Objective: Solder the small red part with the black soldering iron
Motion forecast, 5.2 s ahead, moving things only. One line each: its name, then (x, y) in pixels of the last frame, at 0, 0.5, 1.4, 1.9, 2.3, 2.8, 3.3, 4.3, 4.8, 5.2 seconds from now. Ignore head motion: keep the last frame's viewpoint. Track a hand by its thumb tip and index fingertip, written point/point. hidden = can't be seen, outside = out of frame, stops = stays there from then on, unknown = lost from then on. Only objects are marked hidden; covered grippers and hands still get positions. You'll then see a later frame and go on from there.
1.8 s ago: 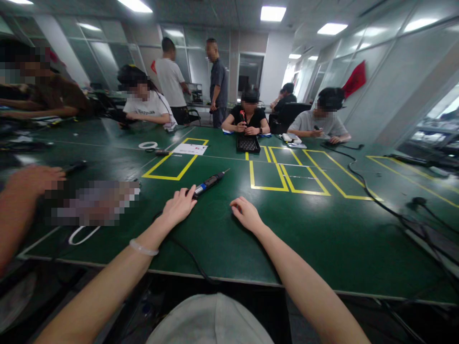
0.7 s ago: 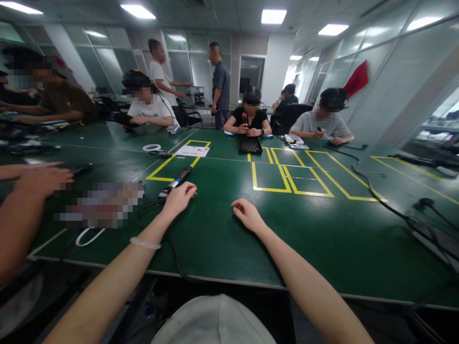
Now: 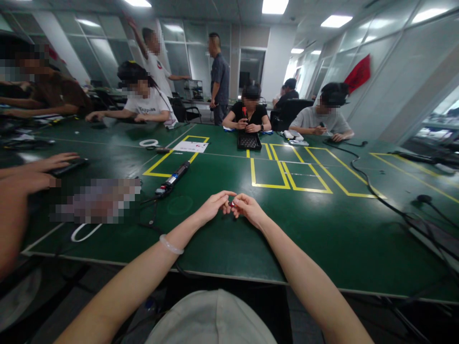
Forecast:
black corded soldering iron with blue band: (174, 178) (174, 178) (174, 178) (173, 179) (173, 180) (201, 185) (239, 198) stops
small red part: (232, 202) (232, 202) (232, 203) (232, 203) (231, 204) (229, 205) (230, 207) (230, 211) hidden hidden
left hand: (231, 196)/(236, 196) (232, 204)/(232, 201) (231, 205)/(231, 202) (173, 191)/(164, 186) (173, 192)/(166, 186) (199, 197)/(197, 186) (227, 214)/(232, 199) (226, 215)/(233, 198) (230, 213)/(233, 198) (231, 212)/(234, 197)
right hand: (234, 200)/(234, 204) (233, 201)/(234, 201) (232, 204)/(234, 203) (232, 204)/(233, 201) (232, 205)/(233, 203) (229, 207)/(234, 205) (229, 212)/(231, 211) (232, 214)/(230, 213) (232, 210)/(228, 209) (232, 209)/(226, 207)

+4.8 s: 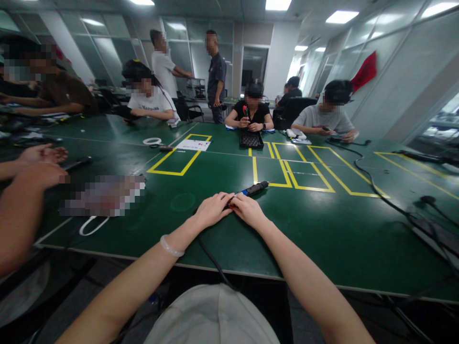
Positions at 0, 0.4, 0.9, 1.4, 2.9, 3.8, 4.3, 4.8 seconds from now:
black corded soldering iron with blue band: (242, 195) (242, 194) (231, 190) (194, 177) (178, 173) (178, 173) (178, 174) (184, 176)
left hand: (231, 210)/(234, 195) (233, 209)/(236, 194) (222, 201)/(225, 188) (190, 187)/(188, 178) (223, 189)/(226, 190) (222, 191)/(223, 186) (177, 182)/(172, 180) (185, 188)/(179, 180)
right hand: (233, 207)/(230, 207) (234, 206)/(228, 204) (239, 198)/(240, 203) (246, 200)/(241, 202) (247, 203)/(247, 205) (236, 200)/(238, 196) stops

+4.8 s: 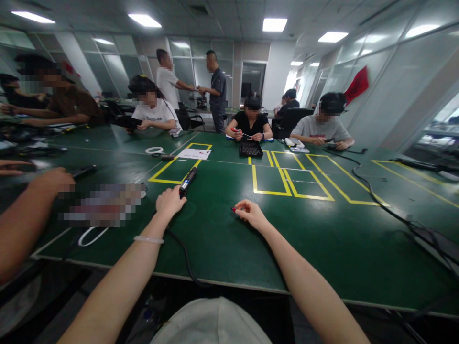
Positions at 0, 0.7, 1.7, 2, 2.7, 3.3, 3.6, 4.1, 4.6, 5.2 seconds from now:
black corded soldering iron with blue band: (185, 185) (228, 198) (232, 202) (230, 199) (181, 186) (177, 184) stops
left hand: (186, 197)/(180, 189) (221, 215)/(223, 198) (229, 215)/(229, 202) (224, 213)/(226, 198) (180, 196)/(174, 189) (176, 198)/(171, 194) (187, 192)/(185, 191) (236, 219)/(234, 216) (233, 220)/(237, 216) (177, 195)/(170, 192)
right hand: (235, 212)/(236, 208) (232, 215)/(235, 213) (232, 215)/(227, 215) (235, 214)/(231, 212) (235, 214)/(232, 214) (235, 214)/(232, 214) (235, 213)/(232, 214) (232, 210)/(234, 215) (233, 214)/(234, 214) (233, 213)/(235, 210)

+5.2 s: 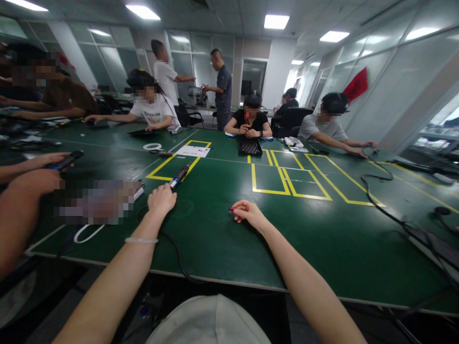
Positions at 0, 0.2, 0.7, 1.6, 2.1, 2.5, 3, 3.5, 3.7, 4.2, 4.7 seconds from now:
black corded soldering iron with blue band: (174, 183) (174, 182) (184, 184) (228, 198) (231, 201) (233, 202) (234, 199) (198, 190) (181, 186) (175, 183) (175, 183)
left hand: (175, 193)/(169, 189) (174, 191)/(168, 187) (185, 198)/(180, 187) (222, 218)/(226, 198) (224, 220)/(230, 200) (228, 218)/(231, 202) (227, 214)/(231, 199) (191, 202)/(191, 189) (179, 196)/(175, 187) (175, 194)/(171, 191) (173, 190)/(168, 191)
right hand: (232, 211)/(234, 208) (233, 211)/(233, 208) (232, 211)/(233, 207) (229, 215)/(230, 214) (227, 219)/(228, 217) (228, 216)/(226, 217) (232, 211)/(232, 214) stops

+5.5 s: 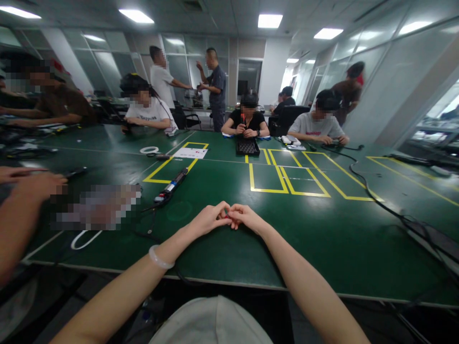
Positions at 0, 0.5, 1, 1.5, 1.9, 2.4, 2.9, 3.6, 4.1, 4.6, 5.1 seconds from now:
black corded soldering iron with blue band: (172, 185) (173, 186) (177, 187) (214, 194) (229, 200) (230, 201) (231, 201) (203, 192) (174, 187) stops
left hand: (232, 222)/(231, 215) (186, 196)/(182, 184) (177, 201)/(171, 194) (211, 211)/(210, 196) (224, 218)/(226, 202) (226, 220)/(226, 203) (225, 214)/(225, 206) (201, 205)/(196, 197) (176, 197)/(167, 195) stops

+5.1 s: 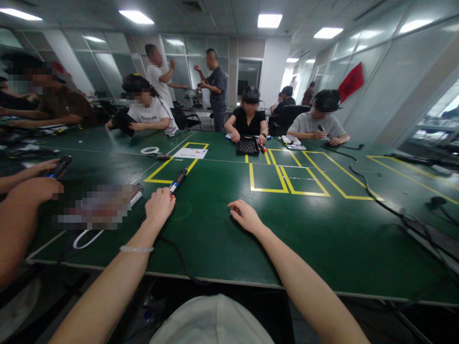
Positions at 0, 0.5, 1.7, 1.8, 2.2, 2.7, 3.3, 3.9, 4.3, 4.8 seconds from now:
black corded soldering iron with blue band: (174, 186) (173, 186) (172, 187) (172, 187) (172, 187) (181, 189) (222, 198) (230, 201) (230, 201) (214, 195)
left hand: (174, 197)/(169, 195) (175, 190)/(170, 190) (217, 203)/(221, 192) (202, 196)/(201, 186) (175, 199)/(166, 198) (184, 202)/(176, 194) (217, 214)/(217, 200) (225, 219)/(226, 204) (227, 215)/(227, 204) (211, 207)/(208, 198)

